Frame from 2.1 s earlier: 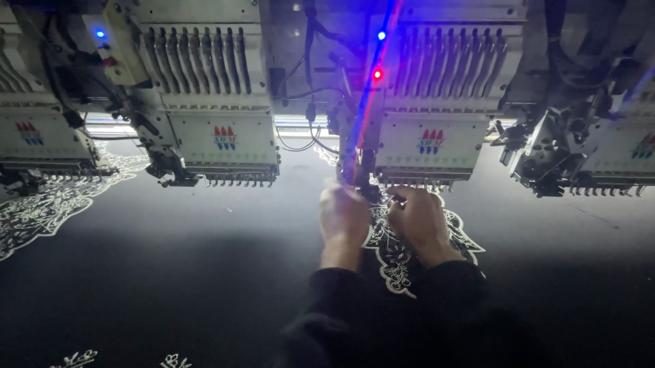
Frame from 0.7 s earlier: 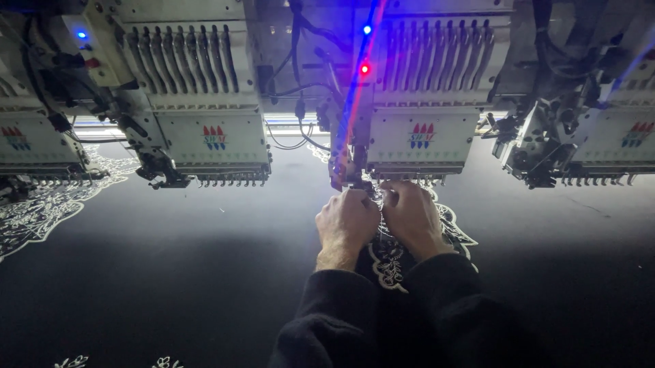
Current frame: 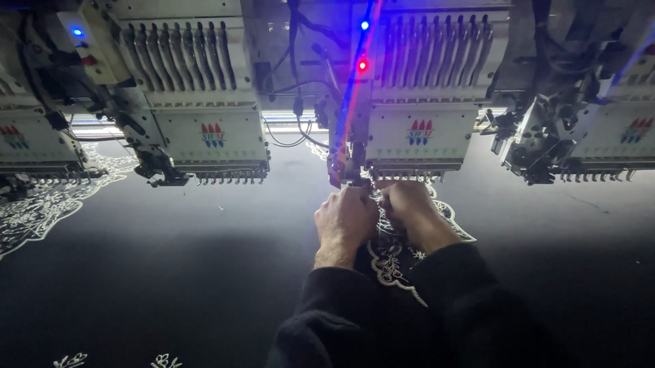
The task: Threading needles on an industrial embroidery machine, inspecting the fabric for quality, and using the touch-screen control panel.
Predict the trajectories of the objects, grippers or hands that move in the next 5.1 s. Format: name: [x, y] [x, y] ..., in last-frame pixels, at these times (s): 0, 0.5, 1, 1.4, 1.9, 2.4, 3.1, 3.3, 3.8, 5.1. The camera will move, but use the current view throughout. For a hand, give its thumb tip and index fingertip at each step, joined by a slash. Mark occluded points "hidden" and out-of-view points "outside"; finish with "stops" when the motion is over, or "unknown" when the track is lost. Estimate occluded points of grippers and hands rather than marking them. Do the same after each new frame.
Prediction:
left hand: [369, 201]/[371, 204] [370, 203]/[371, 206] [373, 195]/[378, 197] [381, 182]/[389, 186] [387, 195]/[394, 204] [370, 205]/[360, 196] unknown
right hand: [386, 202]/[380, 204] [385, 192]/[381, 191] [386, 191]/[380, 182] [387, 194]/[380, 185] [387, 167]/[384, 172] [369, 191]/[360, 182] unknown

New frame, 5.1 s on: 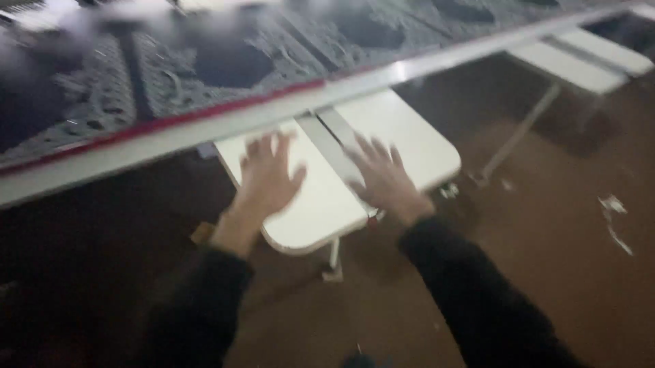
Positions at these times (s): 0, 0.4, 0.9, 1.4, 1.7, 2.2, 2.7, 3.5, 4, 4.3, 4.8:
left hand: [301, 159]/[293, 128] [275, 201]/[257, 168] [260, 254]/[231, 216] [244, 275]/[215, 236] [238, 279]/[208, 238] [212, 222]/[182, 182] [260, 131]/[240, 93] [407, 100]/[411, 73] [408, 101]/[415, 82] [438, 111]/[449, 91] [466, 103]/[481, 85]
right hand: [344, 176]/[340, 144] [323, 241]/[314, 212] [298, 243]/[293, 222] [291, 238]/[289, 216] [280, 233]/[282, 215] [273, 190]/[272, 167] [374, 125]/[383, 81] [529, 145]/[552, 99] [531, 151]/[556, 103] [525, 165]/[543, 114] [577, 168]/[619, 107]

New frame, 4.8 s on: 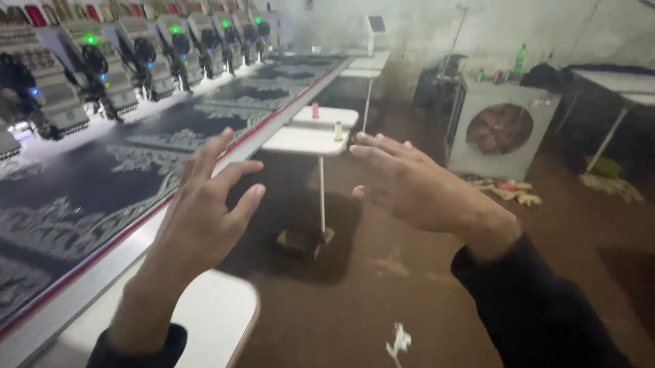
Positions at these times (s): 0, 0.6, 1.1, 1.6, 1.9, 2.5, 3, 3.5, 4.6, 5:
left hand: [257, 190]/[260, 171] [230, 193]/[228, 173] [286, 201]/[284, 186] [284, 207]/[284, 188] [265, 219]/[263, 195] [333, 179]/[331, 155] [335, 166]/[335, 144] [302, 158]/[293, 135] [249, 197]/[223, 175] [250, 185]/[228, 175]
right hand: [356, 195]/[349, 146] [334, 165]/[323, 136] [358, 195]/[348, 166] [349, 203]/[341, 173] [335, 200]/[325, 177] [386, 174]/[381, 148] [395, 161]/[389, 134] [368, 174]/[358, 148] [322, 191]/[319, 172] [328, 176]/[324, 167]

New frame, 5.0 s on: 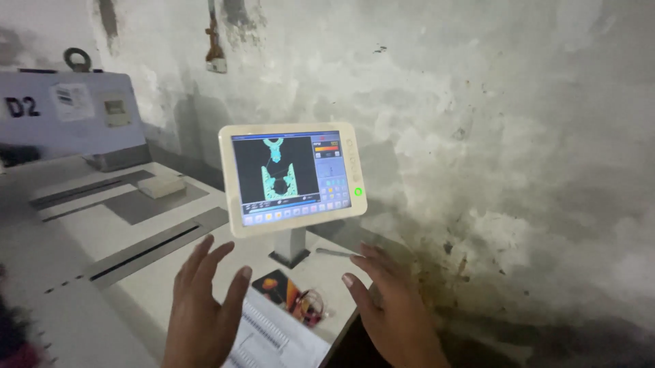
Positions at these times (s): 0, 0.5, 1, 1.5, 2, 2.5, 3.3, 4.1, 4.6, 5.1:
left hand: [245, 267]/[229, 244] [231, 276]/[221, 250] [144, 339]/[129, 312] outside outside outside unknown
right hand: [350, 280]/[350, 260] [294, 278]/[293, 246] [244, 303]/[240, 275] [186, 338]/[180, 310] [148, 341]/[143, 318] outside/[47, 350] unknown

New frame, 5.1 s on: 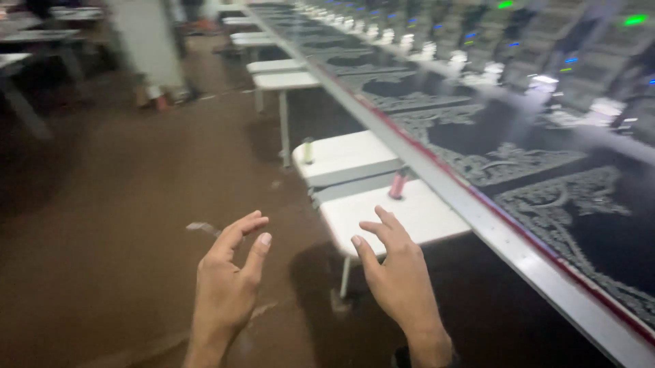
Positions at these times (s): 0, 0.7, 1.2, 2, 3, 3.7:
pink thread spool: [397, 185] [397, 185] [457, 322] [430, 284] [314, 216] [288, 224]
pale yellow thread spool: [308, 150] [308, 150] [322, 280] [365, 260] [232, 253] [240, 233]
left hand: [266, 240]/[271, 225] [341, 259]/[333, 231] [335, 291]/[307, 258] [377, 278]/[371, 267] [252, 253]/[237, 249] [267, 243]/[259, 237]
right hand: [358, 240]/[360, 225] [465, 282]/[510, 264] [465, 322]/[464, 310] [444, 290]/[448, 275] [315, 214]/[317, 197] [291, 219]/[292, 199]

